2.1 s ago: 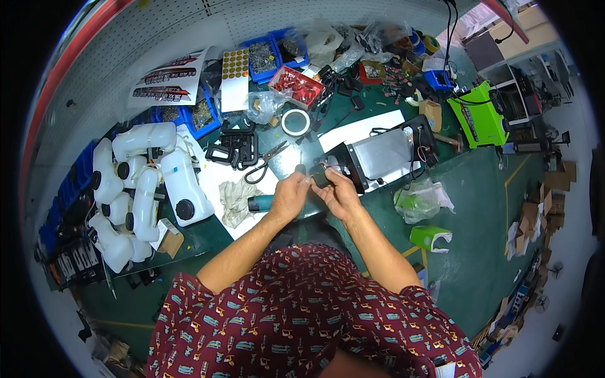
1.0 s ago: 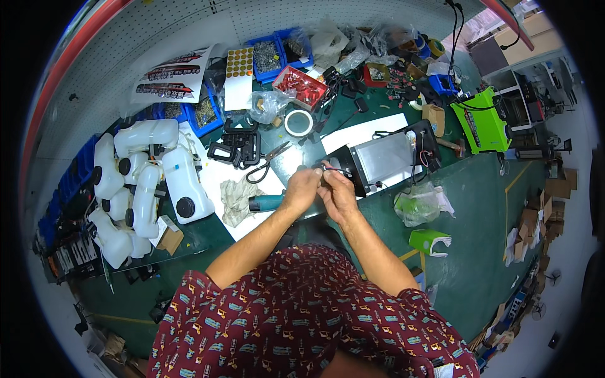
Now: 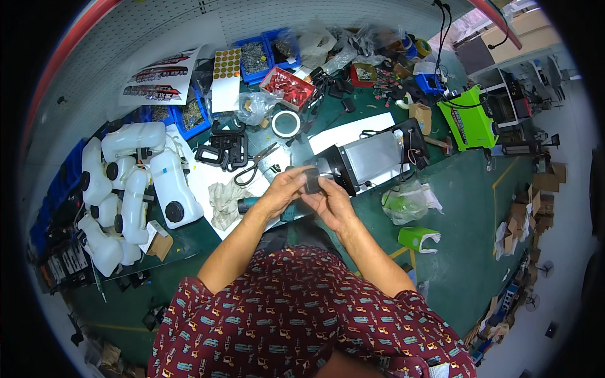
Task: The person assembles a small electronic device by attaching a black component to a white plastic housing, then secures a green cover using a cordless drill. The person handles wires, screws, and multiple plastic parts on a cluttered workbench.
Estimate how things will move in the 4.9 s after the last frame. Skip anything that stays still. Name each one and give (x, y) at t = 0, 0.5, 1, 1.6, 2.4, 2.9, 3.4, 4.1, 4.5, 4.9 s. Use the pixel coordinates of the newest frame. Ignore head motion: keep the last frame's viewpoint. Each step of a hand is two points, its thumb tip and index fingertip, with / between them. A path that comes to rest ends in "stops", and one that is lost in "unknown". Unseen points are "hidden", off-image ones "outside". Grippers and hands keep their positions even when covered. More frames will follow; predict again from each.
small black controller module: (312, 180) (324, 184) (318, 180) (319, 182) (325, 182) (327, 181) (331, 176) (337, 173) stops
left hand: (306, 176)/(314, 171) (316, 179)/(327, 175) (306, 171)/(324, 168) (309, 172)/(325, 167) (314, 174)/(325, 165) (321, 174)/(330, 169) (330, 170)/(332, 169) (343, 167)/(335, 169) (343, 167)/(335, 170) (339, 166)/(334, 169)
right hand: (322, 178)/(314, 178) (348, 194)/(339, 203) (334, 177)/(333, 168) (330, 180)/(331, 176) (342, 168)/(339, 171) (340, 170)/(339, 173) (340, 171)/(337, 170) (354, 166)/(349, 162) stops

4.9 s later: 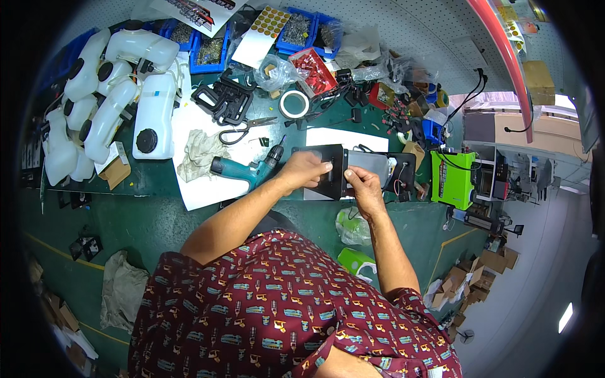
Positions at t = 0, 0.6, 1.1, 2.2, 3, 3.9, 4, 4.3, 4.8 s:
left hand: (330, 166)/(321, 167) (316, 165)/(318, 169) (313, 165)/(316, 168) (327, 172)/(325, 174) (339, 173)/(328, 177) (237, 169)/(233, 173) (232, 169)/(229, 172) (221, 165)/(220, 164) (220, 158)/(218, 158)
right hand: (346, 172)/(339, 168) (350, 176)/(344, 173) (354, 180)/(354, 184) (360, 174)/(372, 188) (348, 173)/(345, 180) (350, 219)/(342, 230) (342, 223)/(334, 234) (310, 234)/(306, 243) (309, 239)/(306, 241)

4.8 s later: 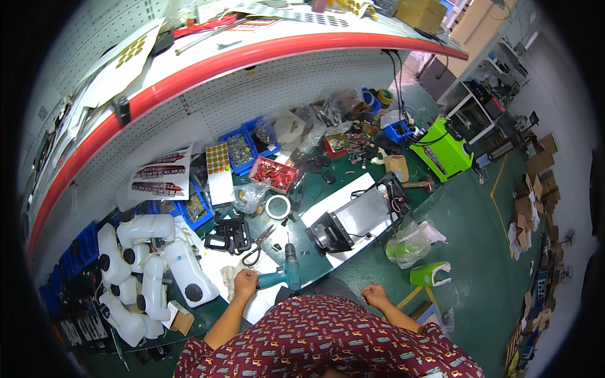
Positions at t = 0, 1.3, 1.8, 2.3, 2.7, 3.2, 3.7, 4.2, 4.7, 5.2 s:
white tape roll: (278, 207) (278, 207) (278, 207) (273, 210) (248, 210) (282, 189) (331, 178) (344, 174) (343, 176) (348, 177)
small black remote key fob: hidden hidden hidden hidden hidden hidden (439, 131) (454, 126) (459, 127) (461, 135)
left hand: (254, 275)/(253, 276) (267, 307)/(263, 313) (271, 257)/(269, 255) (273, 225)/(271, 223) (245, 219)/(246, 218) (271, 203)/(271, 202) (318, 194)/(318, 195) (332, 188)/(331, 190) (333, 191)/(332, 192) (340, 192)/(339, 193)
right hand: (362, 291)/(361, 294) (371, 264)/(369, 264) (387, 269)/(383, 269) (401, 262)/(398, 259) (429, 215)/(428, 212) (461, 149)/(461, 147) (441, 135)/(441, 133) (457, 129)/(453, 125) (460, 130)/(457, 125) (462, 133)/(461, 134)

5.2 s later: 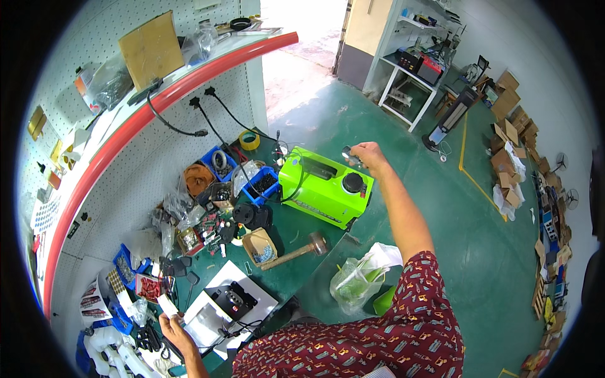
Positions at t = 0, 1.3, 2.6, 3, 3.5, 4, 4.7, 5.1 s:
white tape roll: (167, 305) (201, 276) (282, 234) stops
small black remote key fob: (350, 156) (367, 193) (363, 160) (333, 167) (316, 173) (327, 162) (307, 149) (306, 141)
black power cord with plug: (241, 168) (241, 168) (241, 168) (244, 171) (245, 179) (275, 191) (288, 201) (286, 197)
left hand: (172, 316)/(174, 315) (216, 281)/(211, 279) (205, 142)/(206, 147) (200, 109)/(206, 112) (201, 107)/(204, 111) (268, 139)/(266, 137) (297, 158)/(298, 166) (290, 167)/(294, 175)
right hand: (349, 152)/(349, 154) (362, 203)/(365, 192) (355, 167)/(357, 165) (323, 170)/(327, 165) (306, 173)/(310, 169) (313, 169)/(317, 167) (303, 158)/(302, 158) (298, 152)/(296, 151)

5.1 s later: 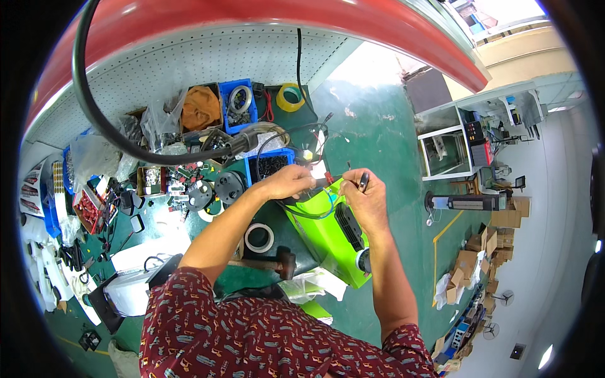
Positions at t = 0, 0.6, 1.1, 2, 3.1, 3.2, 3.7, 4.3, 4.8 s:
small black remote key fob: (363, 181) (343, 120) hidden hidden hidden hidden hidden hidden hidden
black power cord with plug: (288, 203) (291, 155) hidden hidden hidden hidden hidden hidden hidden
left hand: (317, 179)/(314, 187) (269, 136)/(274, 137) (319, 172)/(313, 154) (309, 172)/(308, 174) (306, 179)/(306, 181) (307, 180)/(307, 181) (309, 180)/(309, 181) (309, 178)/(310, 179) (320, 177)/(322, 176)
right hand: (344, 186)/(343, 182) (325, 123)/(330, 122) (323, 169)/(318, 170) (325, 175)/(325, 174) (326, 176)/(322, 172) (328, 175)/(324, 173) (326, 176)/(324, 174) (326, 176)/(322, 175) (328, 168)/(325, 164)

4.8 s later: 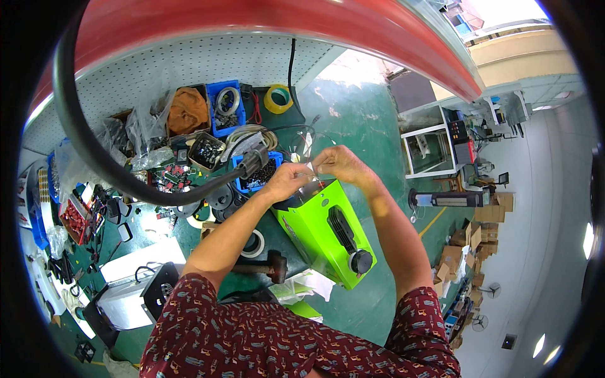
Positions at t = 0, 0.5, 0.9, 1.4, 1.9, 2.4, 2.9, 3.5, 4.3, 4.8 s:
green heater unit with black handle: (325, 232) (325, 232) (325, 232) (325, 232) (322, 230) (324, 231) (347, 261) (330, 347) outside outside
left hand: (311, 181)/(313, 179) (309, 188)/(315, 184) (312, 173)/(314, 178) (321, 177)/(318, 179) (319, 175)/(322, 174) (319, 175)/(314, 175) (348, 199)/(338, 202) (340, 296)/(335, 294) (278, 337)/(276, 334) (258, 365)/(257, 363)
right hand: (319, 171)/(316, 168) (320, 180)/(318, 178) (318, 180)/(319, 177) (346, 184)/(348, 183) (337, 235)/(341, 226) (343, 219)/(339, 228) (369, 258)/(362, 268) (339, 350)/(332, 348) outside outside

